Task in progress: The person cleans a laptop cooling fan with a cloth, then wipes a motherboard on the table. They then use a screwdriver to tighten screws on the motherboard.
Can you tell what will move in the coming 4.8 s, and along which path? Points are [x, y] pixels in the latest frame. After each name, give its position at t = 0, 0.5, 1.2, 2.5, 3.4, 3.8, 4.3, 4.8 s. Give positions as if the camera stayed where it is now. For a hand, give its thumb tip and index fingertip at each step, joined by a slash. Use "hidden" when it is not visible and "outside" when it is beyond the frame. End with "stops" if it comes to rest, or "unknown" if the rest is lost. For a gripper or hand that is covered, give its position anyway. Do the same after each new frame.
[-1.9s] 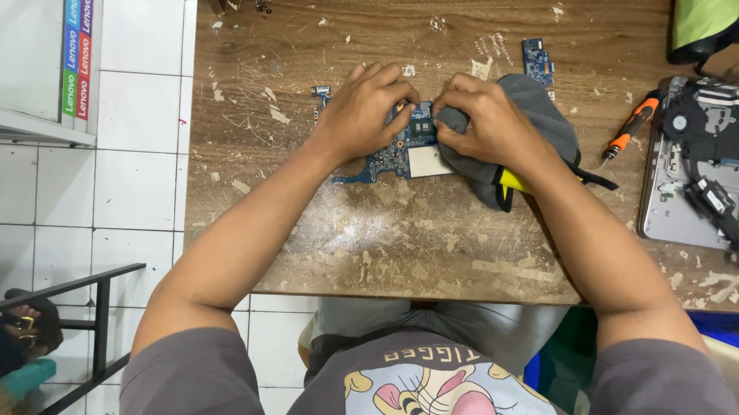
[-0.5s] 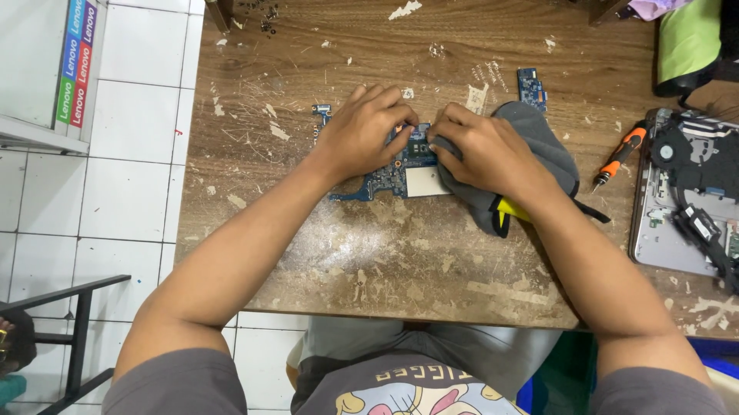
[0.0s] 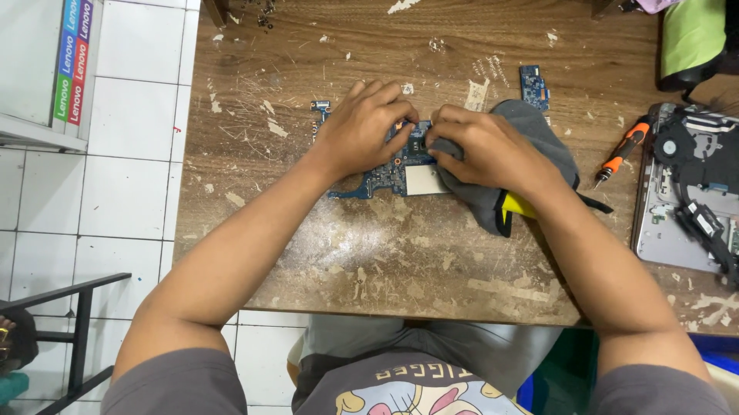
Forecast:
right hand: [437, 157]/[433, 145] [432, 148]/[427, 139] [436, 150]/[429, 141] [437, 155]/[435, 144] [435, 147]/[439, 136] [436, 147]/[437, 137] [444, 154]/[437, 143] [444, 143]/[440, 131]

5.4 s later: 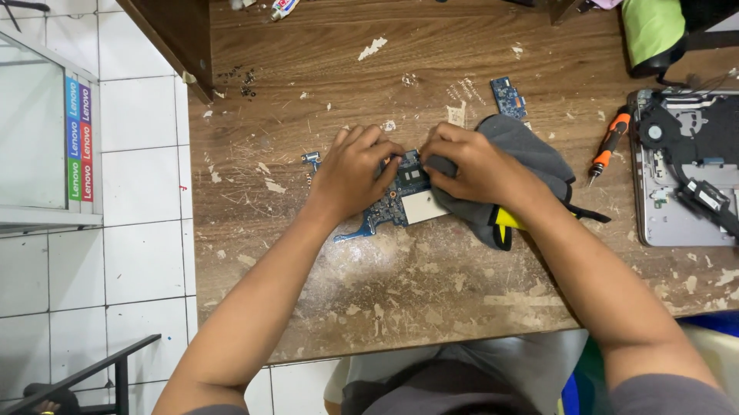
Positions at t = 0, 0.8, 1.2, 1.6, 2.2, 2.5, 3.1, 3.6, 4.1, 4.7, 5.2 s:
left hand: [398, 162]/[398, 157] [396, 163]/[400, 157] [397, 162]/[401, 157] [398, 163]/[399, 157] [413, 156]/[419, 145] [414, 157]/[414, 150] [407, 159]/[405, 154] [413, 156]/[415, 150] [417, 154]/[418, 148] stops
right hand: [427, 173]/[423, 162] [427, 172]/[425, 160] [428, 172]/[425, 162] [428, 174]/[422, 162] [438, 174]/[436, 166] [441, 165]/[435, 166] [422, 166]/[410, 169] [448, 159]/[443, 166] [447, 169]/[448, 173] [439, 182]/[443, 178] [435, 175]/[439, 171]

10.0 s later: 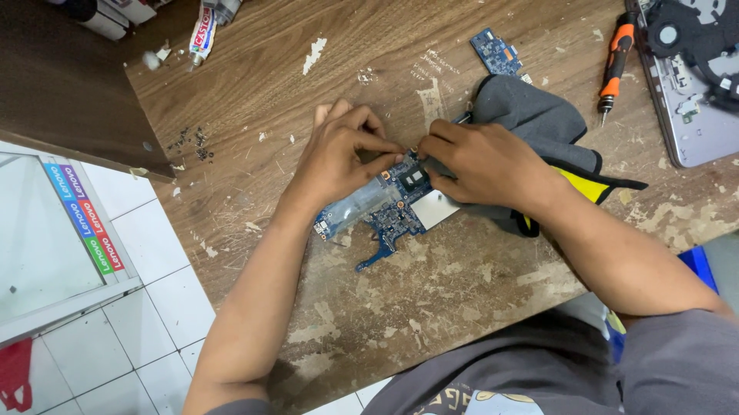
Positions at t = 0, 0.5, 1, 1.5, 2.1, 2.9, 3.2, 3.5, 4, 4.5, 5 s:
gray and yellow cleaning cloth: [535, 142] [550, 138] [544, 138] [532, 142] [514, 148] [534, 144] [535, 146] [533, 148] [534, 146] [534, 148] [523, 151]
right hand: [429, 169]/[429, 156] [446, 165]/[457, 151] [442, 176]/[444, 165] [430, 171]/[432, 167] [415, 169]/[406, 175] [438, 175]/[437, 173] [440, 182]/[437, 175] [434, 177]/[436, 173] [432, 169]/[432, 167] [436, 183]/[437, 174] [429, 188]/[429, 181]

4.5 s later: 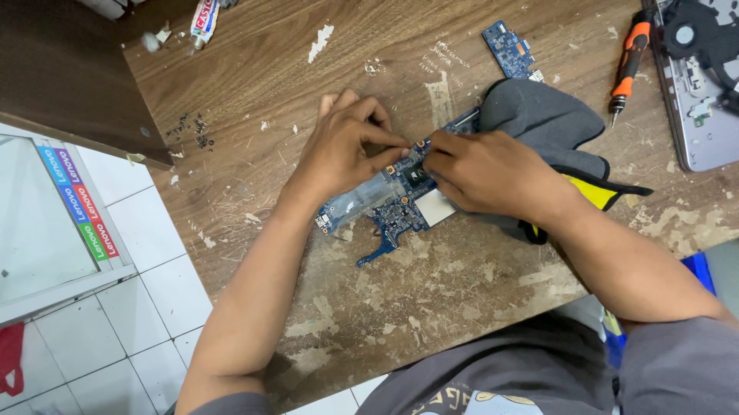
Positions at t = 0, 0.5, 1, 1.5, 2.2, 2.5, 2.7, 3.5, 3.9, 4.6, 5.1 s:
gray and yellow cleaning cloth: [543, 146] [531, 149] [535, 149] [520, 155] [521, 155] [524, 154] [541, 148] stops
right hand: [440, 179]/[441, 171] [434, 184]/[433, 177] [438, 180]/[436, 177] [408, 175]/[407, 173] [411, 171]/[410, 164] [416, 169]/[419, 164] [433, 164]/[436, 153] [437, 174]/[433, 161] [434, 170]/[429, 162] [435, 163]/[430, 151] [435, 160]/[431, 159]

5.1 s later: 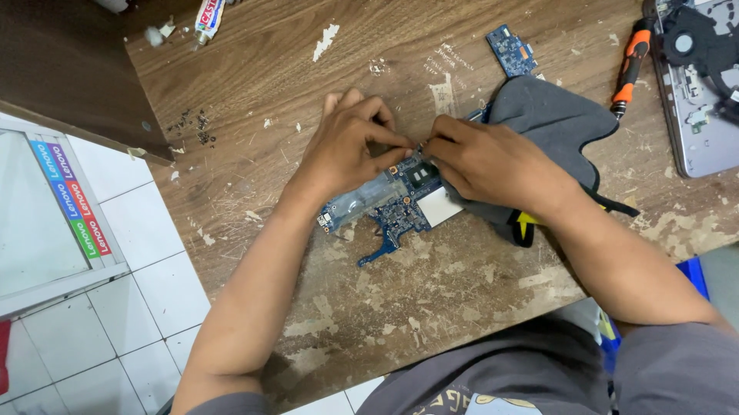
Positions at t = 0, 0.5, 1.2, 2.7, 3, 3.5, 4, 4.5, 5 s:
gray and yellow cleaning cloth: [544, 148] [523, 150] [537, 148] [545, 143] stops
right hand: [439, 161]/[435, 160] [416, 171]/[411, 172] [429, 162]/[434, 162] [440, 167]/[434, 152] [439, 178]/[434, 165] [438, 170]/[433, 157] [436, 171]/[431, 159] [446, 177]/[436, 167] [441, 170]/[436, 159]

